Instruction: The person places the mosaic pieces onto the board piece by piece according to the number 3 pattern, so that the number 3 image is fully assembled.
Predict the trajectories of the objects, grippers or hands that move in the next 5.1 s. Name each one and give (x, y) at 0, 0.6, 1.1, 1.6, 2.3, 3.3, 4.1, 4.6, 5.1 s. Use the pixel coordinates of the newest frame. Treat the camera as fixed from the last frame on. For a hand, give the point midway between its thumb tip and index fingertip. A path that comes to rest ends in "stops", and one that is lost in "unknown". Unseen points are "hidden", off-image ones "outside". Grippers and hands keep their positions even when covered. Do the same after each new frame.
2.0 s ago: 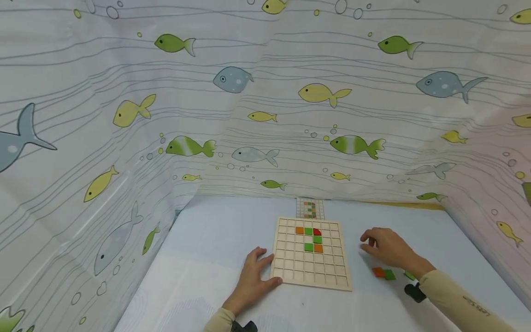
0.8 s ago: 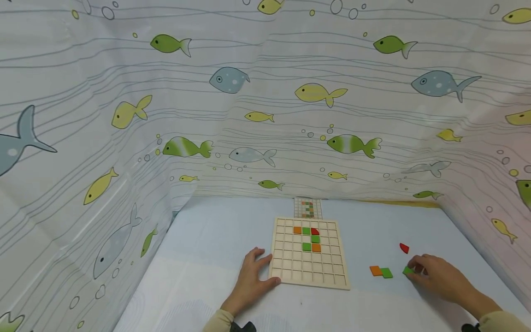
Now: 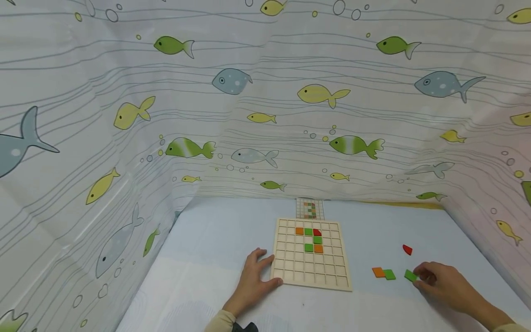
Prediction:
green square mosaic tile: (411, 276) (401, 270) (365, 257) (329, 256) (320, 259) stops
right hand: (410, 282) (403, 275) (366, 262) (330, 259) (319, 261) (317, 261) (316, 260) (311, 252) (312, 251)

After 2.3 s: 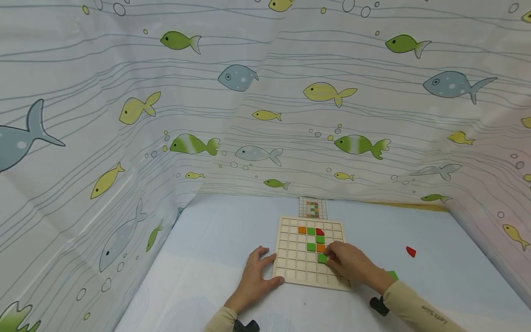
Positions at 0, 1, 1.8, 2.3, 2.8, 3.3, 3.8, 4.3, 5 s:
right hand: (322, 261) (320, 260) (318, 260) (313, 251) (314, 250) (329, 250) (366, 267) (382, 276) (383, 280)

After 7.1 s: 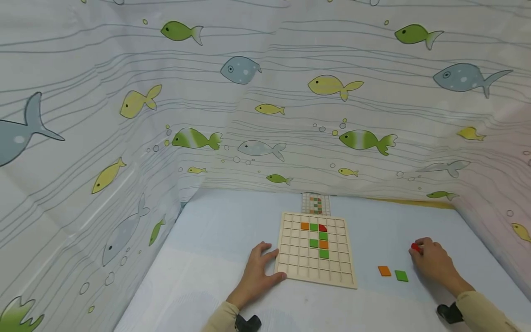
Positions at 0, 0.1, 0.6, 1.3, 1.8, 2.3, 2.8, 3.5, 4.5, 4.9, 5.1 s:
red quarter-circle mosaic tile: (415, 247) (413, 247) (411, 255) (411, 253) (403, 248) (374, 245) (353, 247) (332, 254) (326, 262) stops
right hand: (413, 251) (413, 250) (409, 255) (412, 259) (402, 253) (373, 249) (351, 252) (328, 259) (322, 267) stops

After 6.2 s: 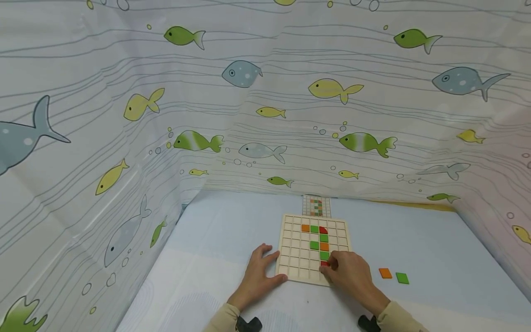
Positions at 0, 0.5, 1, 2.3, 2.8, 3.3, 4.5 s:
green square mosaic tile: (402, 278) (402, 278) (402, 278) (402, 278) (403, 276) (402, 277) (386, 263)
right hand: (321, 272) (321, 269) (343, 264) (394, 275) (399, 279) (400, 280) (383, 266)

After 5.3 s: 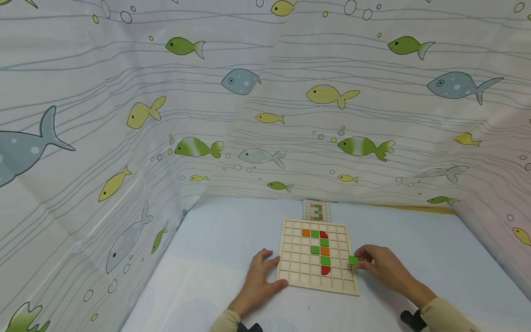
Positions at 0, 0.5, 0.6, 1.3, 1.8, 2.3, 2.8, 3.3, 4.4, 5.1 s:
green square mosaic tile: (353, 260) (336, 261) (332, 262) (318, 269) stops
right hand: (350, 263) (333, 265) (330, 265) (314, 272) (311, 273) (311, 271) (309, 267) (310, 263) (376, 275) (386, 282)

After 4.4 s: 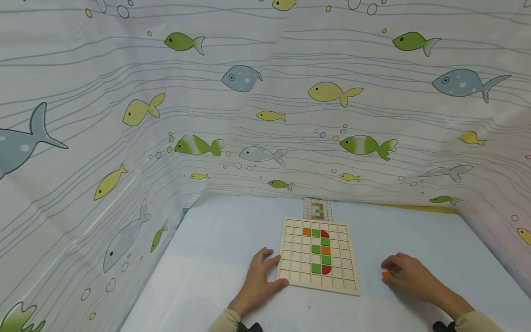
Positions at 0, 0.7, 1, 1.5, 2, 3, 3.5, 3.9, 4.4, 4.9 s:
orange square mosaic tile: (387, 276) (389, 277) (389, 277) (388, 278) (383, 276) (359, 260) (337, 257) (328, 257) (316, 261) (309, 264)
right hand: (378, 276) (388, 282) (387, 282) (388, 283) (384, 281) (358, 264) (337, 261) (328, 261) (316, 265) (307, 267)

